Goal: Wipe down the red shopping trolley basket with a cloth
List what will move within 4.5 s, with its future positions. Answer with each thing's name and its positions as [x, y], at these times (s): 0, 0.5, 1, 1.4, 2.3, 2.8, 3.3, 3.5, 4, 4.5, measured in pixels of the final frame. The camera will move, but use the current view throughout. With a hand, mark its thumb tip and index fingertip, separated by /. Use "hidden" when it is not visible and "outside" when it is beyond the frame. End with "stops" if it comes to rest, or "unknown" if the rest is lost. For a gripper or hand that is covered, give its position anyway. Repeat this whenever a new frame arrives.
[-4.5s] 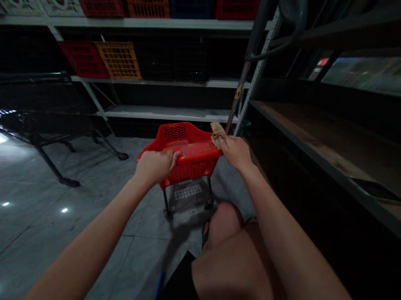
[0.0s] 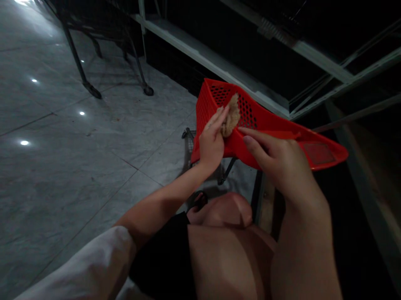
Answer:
red shopping trolley: [241, 133] [245, 127] [256, 131] [253, 133] [230, 139] [209, 144] [213, 137] [210, 133] [201, 130] [209, 143]
beige cloth: [231, 117] [239, 118] [246, 120] [256, 145] [242, 102] [243, 169] [244, 100] [246, 106] [232, 138] [206, 148]
right hand: [246, 140]/[240, 131] [258, 126]/[251, 122] [263, 134]/[253, 131] [295, 152]/[279, 159] [312, 137]/[295, 161] [273, 153]/[265, 163] [260, 152]/[253, 161] [260, 144]/[253, 152] [272, 136]/[265, 143] [278, 147]/[276, 147]

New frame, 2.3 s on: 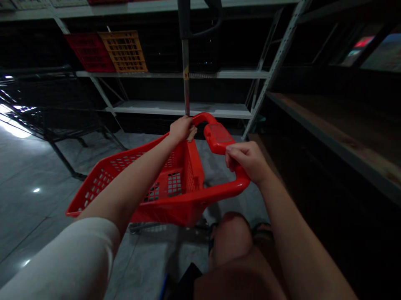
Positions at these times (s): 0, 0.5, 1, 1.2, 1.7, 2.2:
red shopping trolley: [166, 179] [158, 189] [164, 180] [164, 176] [163, 174] [179, 179]
beige cloth: [192, 133] [207, 190] [192, 131] [196, 134] [189, 167] [176, 185]
left hand: [193, 126]/[192, 128] [212, 185]/[207, 186] [193, 124]/[191, 126] [196, 132]/[197, 132] [174, 177]/[189, 173] [178, 190]/[175, 181]
right hand: [221, 148]/[229, 168] [211, 169]/[215, 178] [205, 172]/[211, 180] [205, 164]/[210, 171] [215, 151]/[219, 157] [228, 155]/[231, 155]

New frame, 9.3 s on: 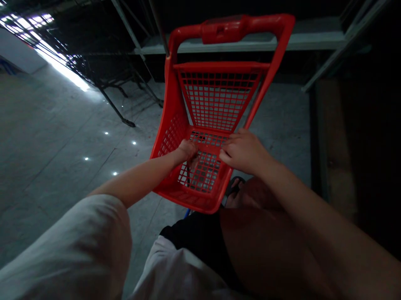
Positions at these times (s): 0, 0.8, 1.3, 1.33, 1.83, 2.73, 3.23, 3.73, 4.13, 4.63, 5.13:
red shopping trolley: [206, 137] [206, 136] [205, 140] [205, 140] [196, 144] [194, 144] [195, 148] [196, 147] [196, 148] [194, 144] [198, 144]
beige cloth: [195, 152] [201, 152] [201, 141] [197, 142] [201, 141] [209, 140] [237, 107] [234, 98] [229, 98] [242, 107] [202, 86]
left hand: [197, 157]/[198, 151] [206, 149]/[201, 140] [203, 142]/[204, 136] [200, 141]/[201, 135] unknown
right hand: [221, 149]/[226, 156] [219, 153]/[223, 159] [219, 157]/[223, 163] [218, 158]/[222, 164] [231, 125]/[236, 132] [230, 124]/[234, 132] [242, 83]/[246, 80] [244, 81]/[246, 83] [245, 91]/[249, 83] [248, 89]/[251, 82] [249, 88]/[250, 83]

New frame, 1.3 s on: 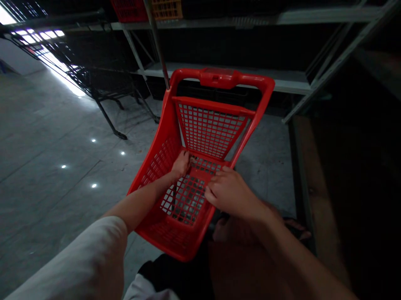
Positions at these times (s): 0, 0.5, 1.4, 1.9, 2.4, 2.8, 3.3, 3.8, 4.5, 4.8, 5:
red shopping trolley: [195, 167] [187, 170] [184, 170] [186, 173] [186, 172] [187, 173] [185, 169] [189, 170] stops
beige cloth: [188, 163] [192, 163] [201, 162] [227, 137] [224, 130] [220, 129] [231, 138] [196, 116] [187, 115] [215, 135] [210, 132]
right hand: [207, 188]/[211, 193] [221, 156]/[225, 162] [219, 155]/[223, 162] [231, 120]/[235, 116] [233, 119]/[235, 119] [233, 126]/[237, 120] [236, 125]/[239, 120] [237, 125]/[238, 120] [238, 125]/[239, 118] [240, 126]/[240, 118] [243, 125]/[237, 115]

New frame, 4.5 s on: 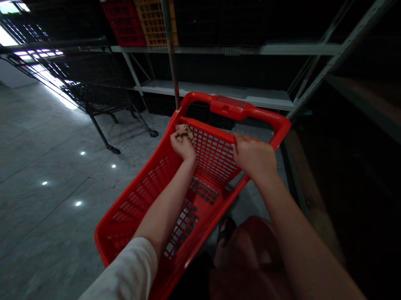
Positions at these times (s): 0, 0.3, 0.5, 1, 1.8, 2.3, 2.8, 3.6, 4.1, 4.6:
red shopping trolley: [188, 192] [189, 191] [190, 192] [190, 192] [192, 192] [194, 193] [194, 191] [193, 185] [190, 187] [191, 182]
beige cloth: [184, 133] [212, 152] [207, 149] [213, 163] [240, 154] [232, 155] [226, 181] [226, 169] [231, 177] [234, 157]
left hand: [183, 134]/[181, 131] [209, 161]/[213, 155] [202, 153]/[205, 148] [212, 168]/[218, 167] [235, 156]/[241, 153] [230, 166]/[237, 161] [227, 185]/[232, 186] [225, 168]/[229, 167] [228, 182]/[230, 183] [235, 164]/[238, 165]
right hand: [235, 144]/[236, 137] [237, 145]/[237, 137] [240, 145]/[234, 134] [241, 145]/[232, 135] [252, 145]/[235, 140] [251, 146]/[234, 142] [252, 145]/[236, 141] stops

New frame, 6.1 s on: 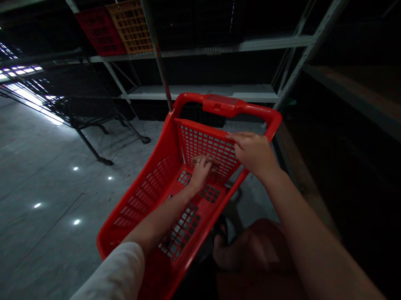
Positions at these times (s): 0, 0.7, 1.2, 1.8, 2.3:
beige cloth: [209, 163] [220, 169] [221, 134] [212, 161] [204, 168]
left hand: [209, 167]/[212, 166] [221, 178]/[223, 176] [216, 141]/[220, 139] [210, 164]/[213, 163] [198, 174]/[201, 171]

